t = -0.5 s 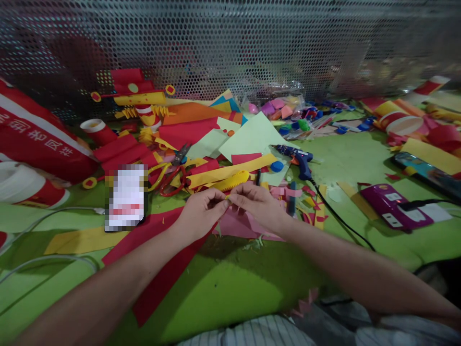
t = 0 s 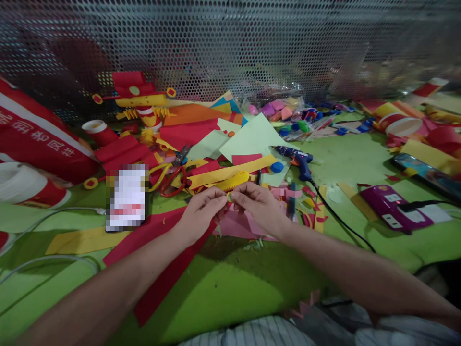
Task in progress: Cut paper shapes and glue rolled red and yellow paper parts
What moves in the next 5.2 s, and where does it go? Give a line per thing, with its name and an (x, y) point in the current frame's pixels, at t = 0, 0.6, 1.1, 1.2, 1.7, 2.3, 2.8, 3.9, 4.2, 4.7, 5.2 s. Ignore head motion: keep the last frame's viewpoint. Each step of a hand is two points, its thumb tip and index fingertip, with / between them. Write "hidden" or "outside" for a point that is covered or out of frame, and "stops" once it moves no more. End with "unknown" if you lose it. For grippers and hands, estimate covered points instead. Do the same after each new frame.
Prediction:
small round yellow-green paper disc: (229, 197) (230, 201) (215, 157) (211, 164) (228, 164) (234, 162) (237, 160) (242, 157) (230, 168) (292, 133) (224, 171)
red double paper roll: (204, 168) (204, 168) (204, 168) (202, 175) (208, 157) (206, 172) (214, 170) (215, 166) (213, 171) (204, 159) (211, 160)
left hand: (229, 200)/(228, 207) (225, 195)/(225, 208) (190, 177)/(191, 180) (193, 179)/(195, 182) (185, 163)/(186, 170) (191, 176)/(187, 166) (204, 185)/(200, 176) (207, 183)/(201, 194) (209, 188)/(206, 198) (198, 174)/(197, 182) (202, 176)/(203, 176)
right hand: (230, 194)/(233, 200) (228, 201)/(236, 201) (215, 166)/(219, 164) (210, 169)/(215, 166) (229, 164)/(232, 165) (234, 165)/(237, 167) (237, 162)/(237, 161) (243, 156)/(248, 158) (233, 166)/(236, 169) (282, 136)/(287, 149) (226, 171)/(229, 175)

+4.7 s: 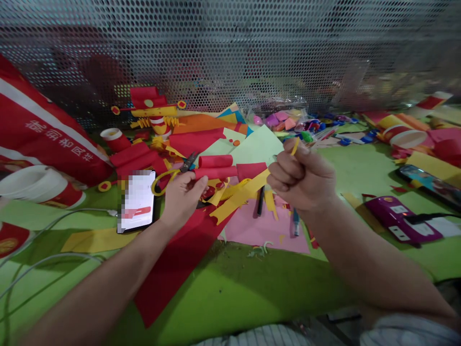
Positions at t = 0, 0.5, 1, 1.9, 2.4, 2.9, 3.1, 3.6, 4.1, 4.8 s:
small round yellow-green paper disc: (295, 146) (231, 177) (226, 184) (224, 188) (225, 180) (226, 177) (224, 177) (225, 178) (224, 179) hidden
red double paper roll: (215, 167) (221, 169) (223, 176) (221, 179) (212, 167) (211, 167) (210, 165) (212, 165) (212, 165) (217, 169)
blue hot glue gun: (301, 166) (301, 166) (301, 166) (301, 166) (301, 166) (301, 166) (301, 166) (304, 165) (301, 167) (290, 176)
left hand: (207, 180)/(205, 187) (211, 182)/(211, 182) (224, 192)/(225, 187) (224, 188)/(223, 190) (201, 175)/(215, 178) (200, 175)/(211, 178) (198, 178)/(213, 179) (201, 180)/(219, 185) (202, 179)/(220, 186) (207, 183)/(221, 189)
right hand: (287, 148)/(291, 160) (233, 178)/(235, 182) (228, 184)/(231, 186) (225, 187)/(227, 191) (224, 188)/(227, 192) (240, 177)/(235, 178) (286, 160)/(290, 164) (301, 171)/(309, 178) unknown

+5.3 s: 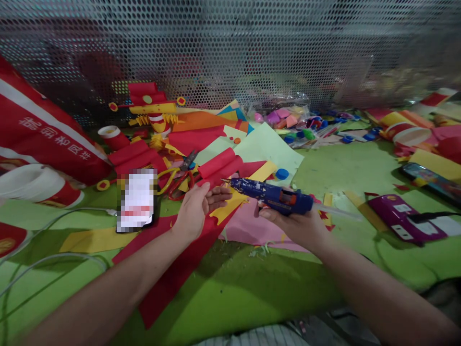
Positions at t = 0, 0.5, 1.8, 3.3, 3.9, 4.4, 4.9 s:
blue hot glue gun: (277, 196) (278, 196) (280, 194) (279, 196) (288, 192) (315, 147) (300, 164)
left hand: (210, 183)/(223, 191) (211, 185)/(225, 193) (211, 184)/(225, 193) (211, 184)/(226, 193) (211, 183)/(223, 194) (205, 181)/(222, 191) (194, 175)/(218, 176)
right hand: (258, 210)/(262, 207) (257, 211)/(263, 209) (260, 208)/(268, 208) (259, 208)/(268, 208) (264, 207)/(273, 207) (308, 146)/(307, 156) (296, 159)/(303, 168)

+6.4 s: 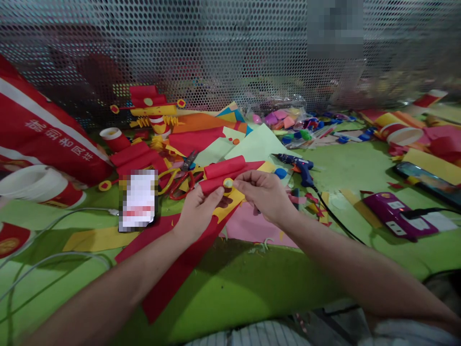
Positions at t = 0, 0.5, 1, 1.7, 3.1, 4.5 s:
small round yellow-green paper disc: (228, 184) (225, 186) (225, 183) (230, 189) (231, 190) (229, 193)
red double paper roll: (225, 174) (225, 177) (223, 175) (229, 180) (232, 183) (230, 186)
left hand: (227, 189)/(228, 187) (228, 191)/(228, 188) (224, 188)/(225, 185) (231, 194)/(231, 190) (234, 195)/(232, 190) (230, 193)/(227, 189)
right hand: (230, 183)/(236, 188) (228, 184)/(233, 190) (246, 177)/(253, 175) (237, 192)/(241, 183) (231, 192)/(234, 186) (230, 196)/(229, 186)

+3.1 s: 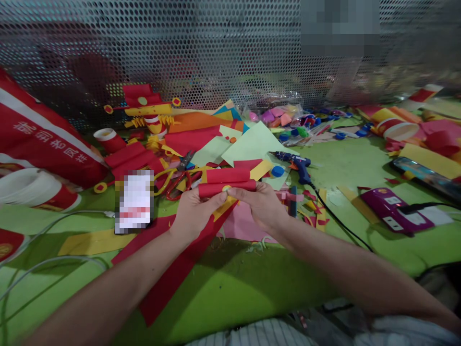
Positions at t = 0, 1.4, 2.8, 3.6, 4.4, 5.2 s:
small round yellow-green paper disc: (227, 189) (225, 193) (215, 177) (201, 185) (185, 178) (219, 175)
red double paper roll: (228, 183) (226, 185) (216, 170) (201, 179) (180, 173) (220, 169)
left hand: (230, 195)/(228, 189) (226, 193)/(222, 189) (204, 182)/(201, 191) (191, 195)/(188, 201) (175, 190)/(172, 193) (190, 197)/(187, 187)
right hand: (227, 192)/(230, 185) (226, 196)/(225, 186) (240, 173)/(242, 177) unknown

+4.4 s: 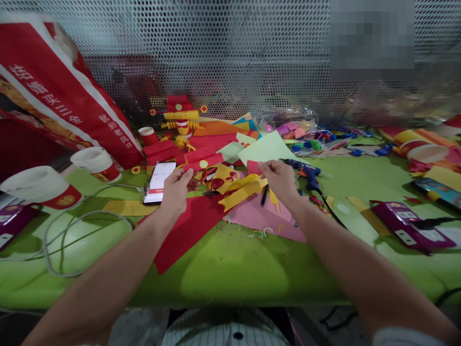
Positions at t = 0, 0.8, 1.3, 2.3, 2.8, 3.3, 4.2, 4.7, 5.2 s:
small round yellow-green paper disc: (203, 164) (231, 165) (230, 159) (221, 160) stops
red double paper roll: (200, 160) (233, 159) (230, 155) (221, 159) stops
large yellow paper sheet: hidden hidden hidden hidden hidden hidden hidden (237, 99) (250, 63)
left hand: (195, 169)/(192, 173) (206, 176)/(204, 170) (224, 210)/(226, 210) (224, 211)/(226, 210) (223, 211)/(224, 212) (223, 215)/(222, 216) (224, 213)/(222, 218) (224, 212)/(226, 213) (221, 203)/(225, 196)
right hand: (259, 164)/(261, 169) (247, 169)/(251, 174) (243, 159)/(246, 161) (245, 163)/(246, 168) (263, 137)/(259, 138) (250, 132)/(246, 132) unknown

